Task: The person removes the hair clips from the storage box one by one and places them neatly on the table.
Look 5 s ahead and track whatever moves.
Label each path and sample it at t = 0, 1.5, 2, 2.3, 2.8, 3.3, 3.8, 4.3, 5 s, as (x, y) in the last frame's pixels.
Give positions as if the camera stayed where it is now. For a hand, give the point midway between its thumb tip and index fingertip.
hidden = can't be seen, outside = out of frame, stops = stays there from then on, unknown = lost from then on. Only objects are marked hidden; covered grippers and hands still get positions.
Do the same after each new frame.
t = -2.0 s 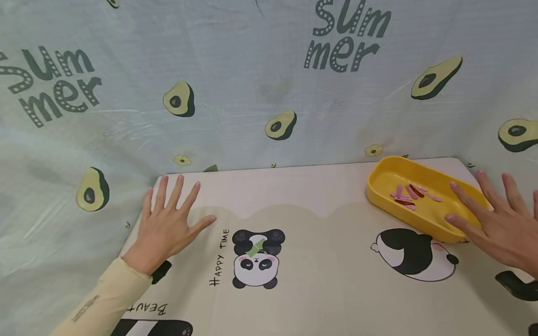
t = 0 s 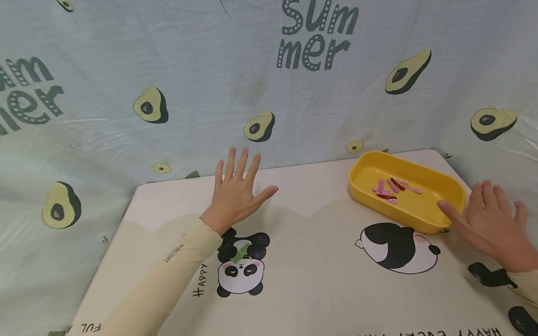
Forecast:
yellow plastic tray: (407, 190) (407, 190) (405, 191) (407, 192) (405, 192) (403, 193) (403, 193) (395, 196) (379, 202)
right hand: (458, 193) (460, 209) (458, 206) (456, 204) (453, 203) (450, 204) (449, 203) (441, 204) (425, 206)

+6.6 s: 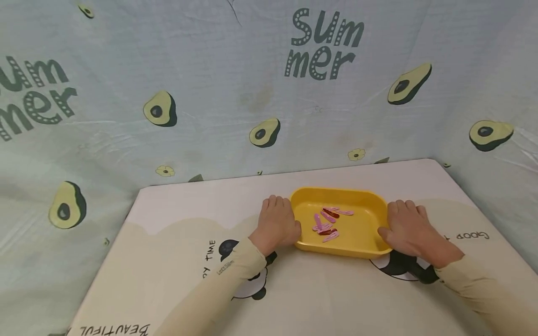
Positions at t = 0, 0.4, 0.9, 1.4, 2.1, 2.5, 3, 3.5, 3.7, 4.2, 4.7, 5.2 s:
yellow plastic tray: (340, 222) (329, 227) (322, 231) (317, 235) (308, 242) (302, 245) (297, 251) (292, 254) (290, 255) stops
left hand: (286, 216) (276, 222) (268, 228) (262, 231) (252, 243) (245, 249) (238, 256) (233, 260) (231, 261) (230, 262) (230, 258) (237, 237)
right hand: (383, 223) (373, 227) (366, 230) (360, 232) (352, 239) (346, 242) (341, 244) (337, 248) stops

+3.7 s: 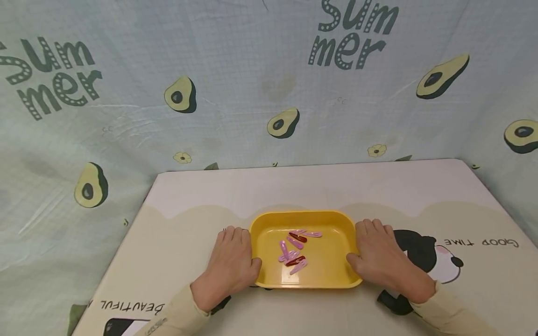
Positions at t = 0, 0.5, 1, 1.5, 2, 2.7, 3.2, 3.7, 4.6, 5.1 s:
left hand: (246, 251) (244, 252) (244, 247) (252, 227) (266, 216) (288, 219) (302, 234) (307, 248) (306, 261) (305, 263)

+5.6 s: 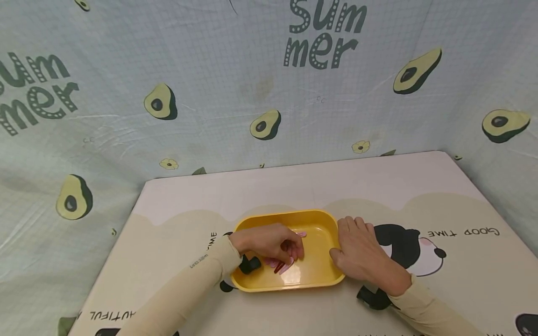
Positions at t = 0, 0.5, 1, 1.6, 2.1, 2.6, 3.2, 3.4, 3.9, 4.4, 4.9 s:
pink hair clip: (286, 267) (288, 266) (293, 264) (295, 263) (294, 260) (291, 254) (286, 248) (284, 245) (275, 235) (257, 223) (236, 219)
left hand: (293, 261) (295, 259) (296, 258) (296, 258) (297, 255) (295, 251) (290, 245) (288, 243) (278, 230) (260, 219) (238, 213)

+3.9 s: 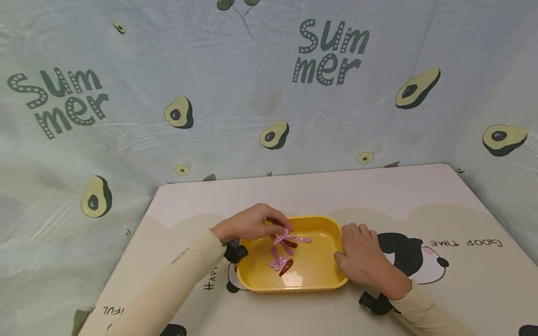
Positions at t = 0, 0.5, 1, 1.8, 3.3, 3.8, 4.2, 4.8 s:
pink hair clip: (282, 237) (265, 225) (245, 221) (220, 220) (214, 232) stops
left hand: (285, 233) (268, 222) (247, 215) (221, 215) (213, 226) (214, 227) (214, 225) (210, 222)

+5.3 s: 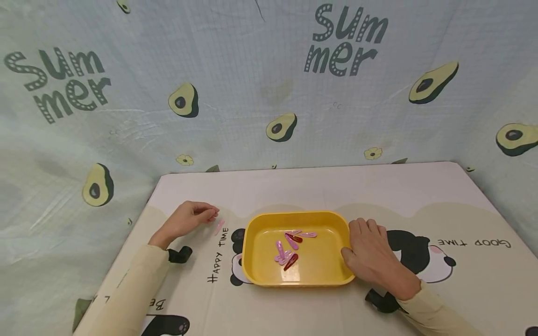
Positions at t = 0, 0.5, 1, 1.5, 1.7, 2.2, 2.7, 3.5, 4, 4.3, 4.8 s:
left hand: (213, 212) (219, 210) (231, 211) (247, 217) (253, 221) (265, 232) (277, 241) (291, 251) (290, 251) (291, 256) (294, 260)

